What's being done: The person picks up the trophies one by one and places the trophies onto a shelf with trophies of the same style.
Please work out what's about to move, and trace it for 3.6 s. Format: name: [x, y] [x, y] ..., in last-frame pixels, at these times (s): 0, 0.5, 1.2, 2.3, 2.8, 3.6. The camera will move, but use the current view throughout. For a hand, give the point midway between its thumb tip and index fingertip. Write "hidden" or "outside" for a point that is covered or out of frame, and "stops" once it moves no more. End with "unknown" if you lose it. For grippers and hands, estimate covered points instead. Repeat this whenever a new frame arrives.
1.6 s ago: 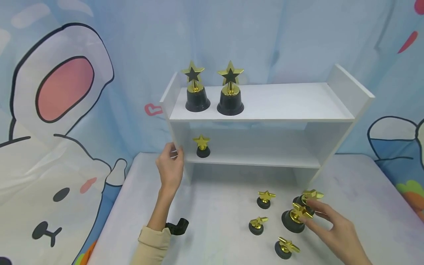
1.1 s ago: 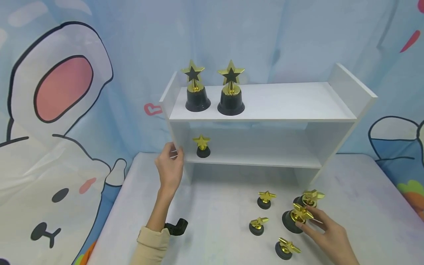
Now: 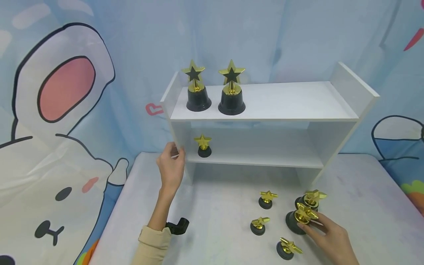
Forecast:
large gold star trophy with black base: [301, 218] [304, 215] [306, 205] [293, 160] [288, 130] [273, 94]
right hand: [310, 214] [314, 213] [316, 204] [304, 163] [300, 133] [284, 99]

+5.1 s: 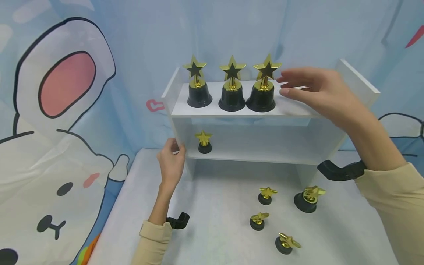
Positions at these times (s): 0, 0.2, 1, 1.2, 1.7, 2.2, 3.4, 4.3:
right hand: [290, 86] [297, 92] [312, 134] [314, 143] [321, 164] [321, 180] [317, 196] [321, 197]

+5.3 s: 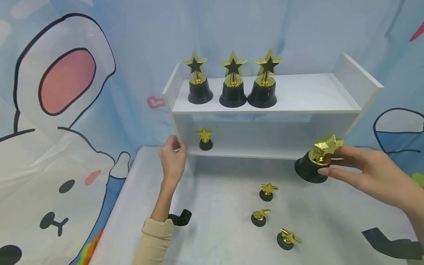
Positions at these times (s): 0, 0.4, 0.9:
large gold star trophy with black base: [318, 160] [323, 135] [323, 97]
right hand: [329, 161] [335, 140] [334, 102]

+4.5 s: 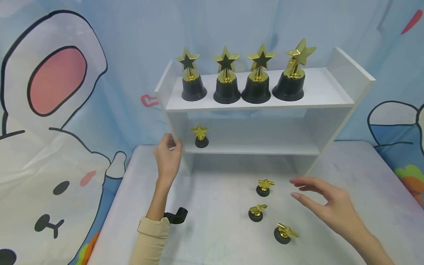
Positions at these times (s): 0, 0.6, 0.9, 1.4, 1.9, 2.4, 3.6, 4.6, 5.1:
small gold star trophy with black base: [284, 233] [284, 233] [283, 231] [284, 232] [283, 231] [283, 231] [286, 210] [240, 162] [224, 148]
right hand: [300, 188] [288, 221] [289, 226] [290, 231] [291, 232] [290, 231] [293, 212] [253, 167] [238, 150]

